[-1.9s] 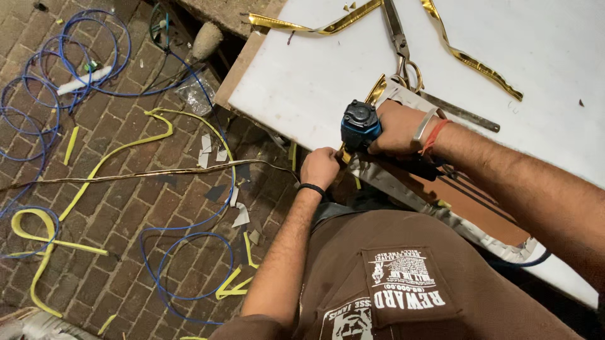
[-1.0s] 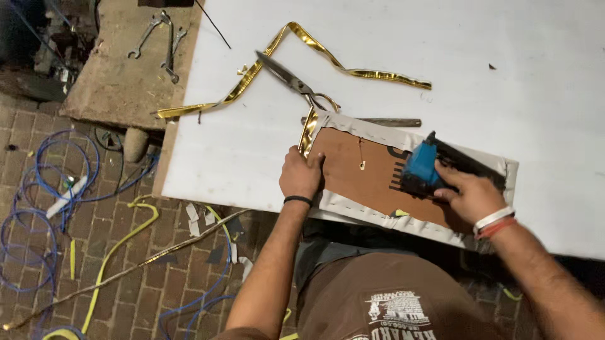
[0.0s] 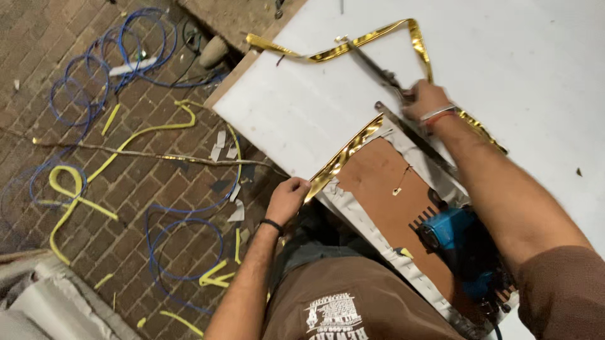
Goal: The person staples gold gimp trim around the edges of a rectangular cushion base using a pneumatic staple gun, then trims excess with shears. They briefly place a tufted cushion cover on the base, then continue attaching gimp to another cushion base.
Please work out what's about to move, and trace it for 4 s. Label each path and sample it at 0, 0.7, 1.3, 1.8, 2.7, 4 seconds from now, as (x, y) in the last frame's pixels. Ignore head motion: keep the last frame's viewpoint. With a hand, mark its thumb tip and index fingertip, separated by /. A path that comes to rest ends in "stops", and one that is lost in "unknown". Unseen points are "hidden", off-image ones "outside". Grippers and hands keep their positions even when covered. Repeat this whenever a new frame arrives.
large metal shears: (386, 76) (379, 229) (340, 194) (333, 194) (333, 188) (324, 197)
long gold gimp trim strip: (312, 187) (317, 168) (312, 170) (314, 169) (310, 175) (309, 179)
left hand: (307, 184)/(306, 187) (308, 163)/(311, 174) (302, 170)/(303, 171) (306, 171)/(306, 171) (302, 179)/(301, 179) (302, 181)/(301, 181)
right hand: (396, 111)/(408, 96) (405, 243)/(407, 259) (347, 203)/(358, 221) (338, 208)/(348, 223) (345, 212)/(360, 226) (339, 222)/(360, 233)

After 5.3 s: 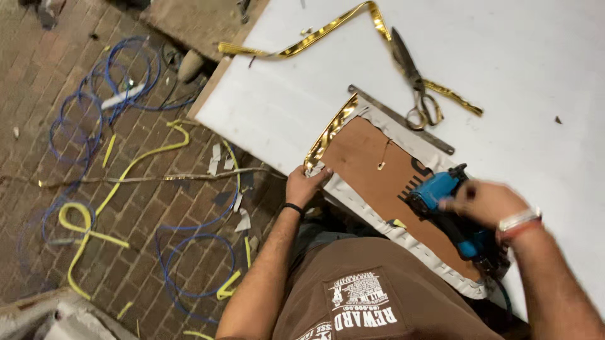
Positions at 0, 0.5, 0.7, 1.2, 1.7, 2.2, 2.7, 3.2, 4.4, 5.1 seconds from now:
blue pneumatic staple gun: (454, 210) (495, 192) (566, 185) (602, 268) (528, 261) (551, 238) (577, 163) (562, 165) (561, 150) (544, 154)
rectangular brown-backed cushion base: (397, 189) (392, 170) (337, 106) (389, 207) (386, 216) (387, 218) (391, 214) (390, 214) (395, 209) (392, 208)
long gold gimp trim strip: (313, 161) (300, 128) (218, 31) (465, 159) (457, 174) (461, 179) (469, 174) (470, 175) (459, 170) (438, 166)
left hand: (329, 169)/(320, 170) (312, 135)/(307, 130) (232, 57)/(226, 39) (451, 153)/(447, 144) (453, 157)/(447, 159) (458, 164)/(455, 163) (475, 168)/(464, 167) (474, 166)/(464, 167) (456, 166)/(446, 166) (430, 166)/(424, 163)
right hand: (442, 203)/(462, 195) (464, 212)/(485, 201) (502, 202)/(521, 203) (515, 258)/(533, 265) (455, 259)/(463, 257) (476, 245)/(476, 247) (504, 188)/(510, 198) (499, 195)/(501, 202) (491, 189)/(501, 199) (478, 186)/(486, 196)

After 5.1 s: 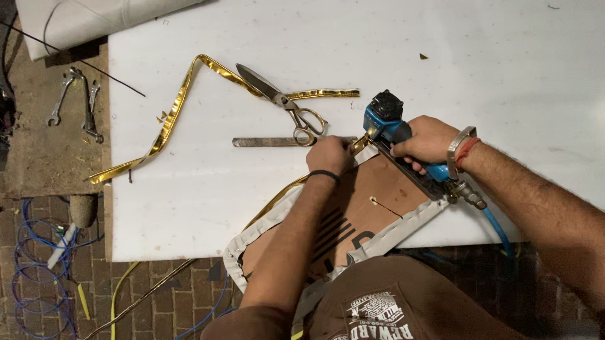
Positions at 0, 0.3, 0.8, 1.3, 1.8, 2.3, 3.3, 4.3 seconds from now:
blue pneumatic staple gun: (399, 135) (389, 144) (370, 157) (385, 169) (381, 163) (429, 145) (432, 142) (363, 167)
rectangular brown-backed cushion base: (340, 213) (339, 214) (326, 226) (328, 237) (337, 244) (335, 222) (331, 223) (321, 233)
long gold gimp trim strip: (357, 145) (351, 151) (335, 160) (295, 189) (261, 203) (339, 157) (345, 163) (315, 178)
left hand: (351, 150)/(346, 150) (345, 153)/(340, 154) (324, 166)/(319, 171) (285, 198)/(273, 205) (246, 217)/(232, 225) (324, 169)/(318, 162) (333, 166)/(331, 166) (304, 186)/(299, 188)
right hand: (393, 153)/(405, 158) (382, 161)/(393, 165) (366, 175)/(376, 178) (380, 187)/(389, 177) (376, 182)/(381, 157) (411, 155)/(414, 153) (414, 143)/(425, 150) (353, 186)/(354, 185)

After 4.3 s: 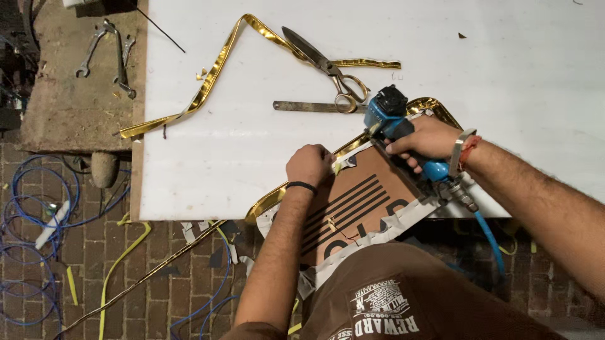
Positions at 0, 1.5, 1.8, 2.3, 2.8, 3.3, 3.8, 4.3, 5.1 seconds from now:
blue pneumatic staple gun: (402, 132) (432, 145) (404, 137) (390, 142) (360, 156) (344, 162) (429, 130) (424, 143) (424, 143)
large metal shears: (328, 68) (328, 68) (328, 68) (328, 68) (328, 68) (328, 68) (328, 68) (321, 60) (359, 208)
rectangular brown-backed cushion base: (359, 194) (413, 174) (408, 174) (408, 174) (400, 165) stops
long gold gimp trim strip: (344, 149) (339, 149) (339, 152) (339, 153) (322, 161) (315, 164) (312, 163) (287, 171) (284, 150)
left hand: (333, 156)/(326, 159) (329, 151)/(327, 151) (331, 152)/(328, 155) (329, 152)/(331, 152) (311, 162)/(310, 162) (307, 164)/(306, 165) (302, 162)/(301, 165) (275, 170)/(277, 184) (275, 143)/(281, 155)
right hand: (390, 151)/(391, 150) (416, 158)/(424, 159) (393, 149)/(396, 150) (383, 157)/(384, 158) (359, 171)/(361, 171) (345, 179)/(349, 178) (419, 151)/(436, 112) (337, 93)/(344, 79) (391, 221)/(387, 235)

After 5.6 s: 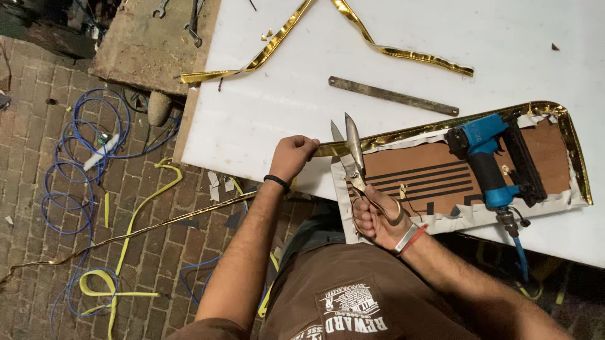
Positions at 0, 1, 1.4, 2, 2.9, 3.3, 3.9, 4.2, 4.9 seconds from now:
large metal shears: (357, 176) (353, 176) (345, 177) (340, 177) (332, 185) (349, 180) (344, 174) (342, 177) (409, 135)
long gold gimp trim strip: (325, 149) (327, 150) (328, 152) (319, 156) (311, 161) (311, 153) (311, 158) (311, 158) (327, 153)
left hand: (317, 141)/(315, 154) (319, 142)/(314, 149) (320, 144)/(316, 151) (311, 153)/(310, 157) (301, 158)/(291, 152) (299, 151)/(294, 149) (300, 157)/(295, 155) (300, 157)/(294, 155) (314, 149)/(316, 140)
right hand: (373, 182)/(366, 208) (357, 196)/(360, 214) (352, 195)/(361, 214) (348, 198)/(358, 216) (350, 204)/(361, 217) (366, 203)/(375, 219) (351, 193)/(359, 210) (351, 195)/(359, 212) (421, 161)/(438, 163)

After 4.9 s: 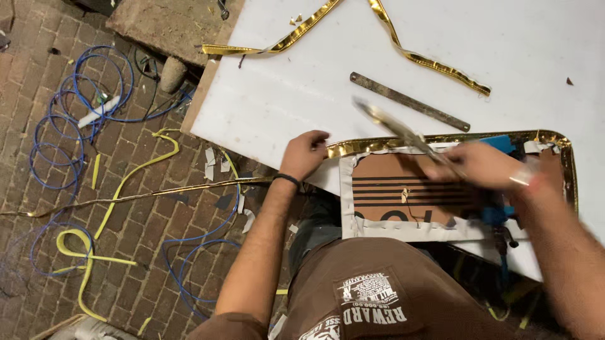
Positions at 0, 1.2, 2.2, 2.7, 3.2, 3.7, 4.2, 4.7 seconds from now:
blue pneumatic staple gun: (496, 189) (462, 157) (385, 141) (373, 139) (371, 139) (379, 135) (369, 143) (370, 142)
large metal shears: (421, 146) (361, 65) stops
long gold gimp trim strip: (336, 150) (355, 147) (351, 151) (352, 154) (355, 157) (353, 153) (350, 165) (351, 164)
left hand: (324, 144)/(327, 136) (350, 141)/(349, 141) (346, 146)/(341, 147) (348, 145)/(344, 149) (349, 143)/(346, 150) (346, 153)/(342, 159) (343, 153)/(342, 156) (342, 162)/(340, 166)
right hand: (427, 174)/(441, 178) (440, 163)/(462, 152) (380, 152)/(391, 158) (376, 151)/(387, 154) (378, 153)/(392, 152) (383, 148)/(393, 144) (379, 153)/(389, 143) (380, 152)/(392, 147)

